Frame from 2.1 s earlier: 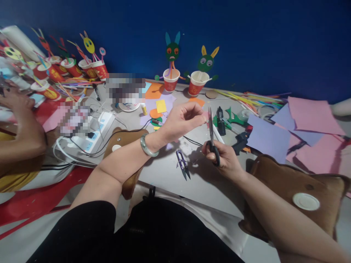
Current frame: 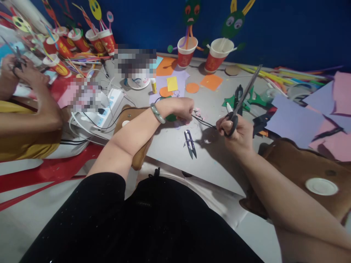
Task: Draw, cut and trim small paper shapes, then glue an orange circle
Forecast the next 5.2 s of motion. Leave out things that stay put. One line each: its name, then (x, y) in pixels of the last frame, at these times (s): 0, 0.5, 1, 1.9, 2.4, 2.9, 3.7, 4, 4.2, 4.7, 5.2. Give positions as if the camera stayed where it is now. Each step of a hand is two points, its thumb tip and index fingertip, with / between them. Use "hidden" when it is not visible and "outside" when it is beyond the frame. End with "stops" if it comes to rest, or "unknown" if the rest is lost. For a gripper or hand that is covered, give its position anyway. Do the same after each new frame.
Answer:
black-handled scissors: (239, 108) (238, 108) (234, 110) (203, 141) (192, 149) (197, 155) (185, 153) (180, 151) (179, 148) (172, 144) (166, 140)
left hand: (184, 121)/(182, 123) (179, 113)/(181, 114) (176, 117)/(180, 116) (180, 91)/(184, 92) (180, 102)/(184, 103) (181, 89)/(183, 92) (184, 72)/(183, 76) (183, 76)/(186, 77) (183, 76)/(186, 76) (181, 87)/(186, 87) (182, 88)/(186, 88)
right hand: (220, 117)/(220, 127) (220, 117)/(221, 127) (215, 121)/(219, 128) (196, 144)/(210, 139) (194, 153)/(205, 147) (198, 155)/(208, 150) (191, 152)/(202, 152) (188, 152)/(196, 151) (182, 152)/(190, 152) unknown

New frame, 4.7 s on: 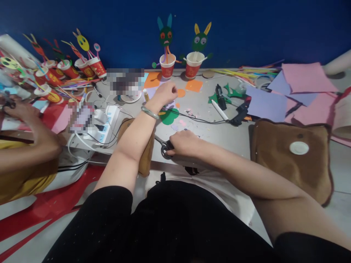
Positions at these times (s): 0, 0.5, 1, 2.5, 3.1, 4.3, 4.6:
orange paper circle: (180, 93) (180, 93) (180, 93) (180, 93) (198, 103) (193, 95) (194, 97)

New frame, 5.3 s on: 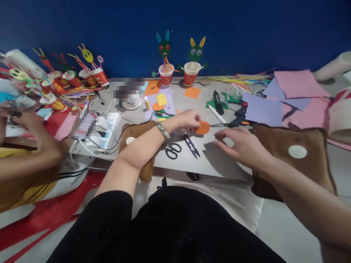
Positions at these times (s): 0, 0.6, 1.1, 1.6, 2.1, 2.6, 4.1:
orange paper circle: (202, 128) (198, 132) (199, 133) stops
left hand: (194, 126)/(196, 125) (191, 129)/(192, 128) (201, 151)/(201, 155) (202, 150)/(202, 148) (205, 162)/(204, 149) stops
right hand: (211, 140)/(209, 138) (200, 129)/(198, 132) (202, 130)/(197, 128) (203, 131)/(198, 129) (208, 140)/(197, 134) (207, 140)/(201, 135) (208, 140)/(204, 139)

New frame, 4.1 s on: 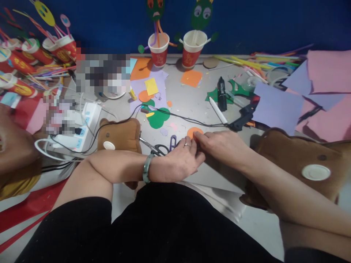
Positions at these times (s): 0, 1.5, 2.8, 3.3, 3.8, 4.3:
orange paper circle: (194, 134) (192, 132) (194, 133) (197, 120) (204, 129) (206, 120)
left hand: (194, 166)/(196, 149) (194, 165)/(195, 148) (192, 156)/(191, 149) (195, 127)/(194, 107) (188, 121)/(190, 127) (190, 115)/(192, 110)
right hand: (202, 141)/(198, 139) (196, 133)/(195, 134) (197, 130)/(199, 131) (204, 121)/(200, 123) (224, 123)/(212, 130) (209, 119)/(215, 123)

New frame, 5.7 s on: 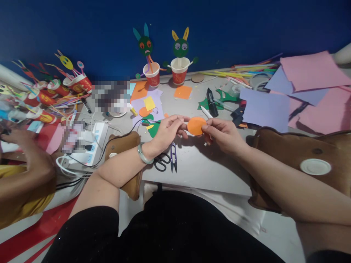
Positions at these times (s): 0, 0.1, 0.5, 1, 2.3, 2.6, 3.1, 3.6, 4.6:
orange paper circle: (196, 126) (196, 127) (193, 132) (192, 133) (193, 136) stops
left hand: (182, 117)/(187, 119) (181, 113)/(189, 123) (197, 128)/(188, 131) (189, 128)/(183, 132) (195, 132)/(186, 137) (190, 132)/(185, 137) (194, 132)/(186, 135) (191, 131)/(186, 136) (196, 131)/(185, 136)
right hand: (195, 124)/(201, 132) (195, 125)/(201, 133) (190, 130)/(198, 137) (191, 129)/(198, 138) (189, 131)/(199, 137) stops

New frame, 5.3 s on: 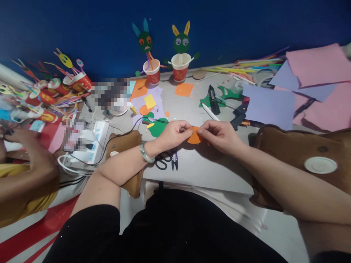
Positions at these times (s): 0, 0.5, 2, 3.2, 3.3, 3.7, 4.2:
yellow glue stick: (133, 109) (133, 109) (133, 109) (152, 99) (165, 104) (206, 128) (201, 133)
left hand: (191, 130)/(189, 133) (191, 130)/(187, 134) (199, 169)/(193, 147) (199, 164)/(192, 149) (199, 164)/(191, 148) (199, 167)/(190, 144) (199, 168)/(193, 143)
right hand: (190, 130)/(199, 135) (189, 130)/(199, 136) (201, 122)/(205, 124) (152, 107)/(154, 102) (167, 111)/(170, 106) (203, 129)/(204, 123) (201, 137)/(199, 133)

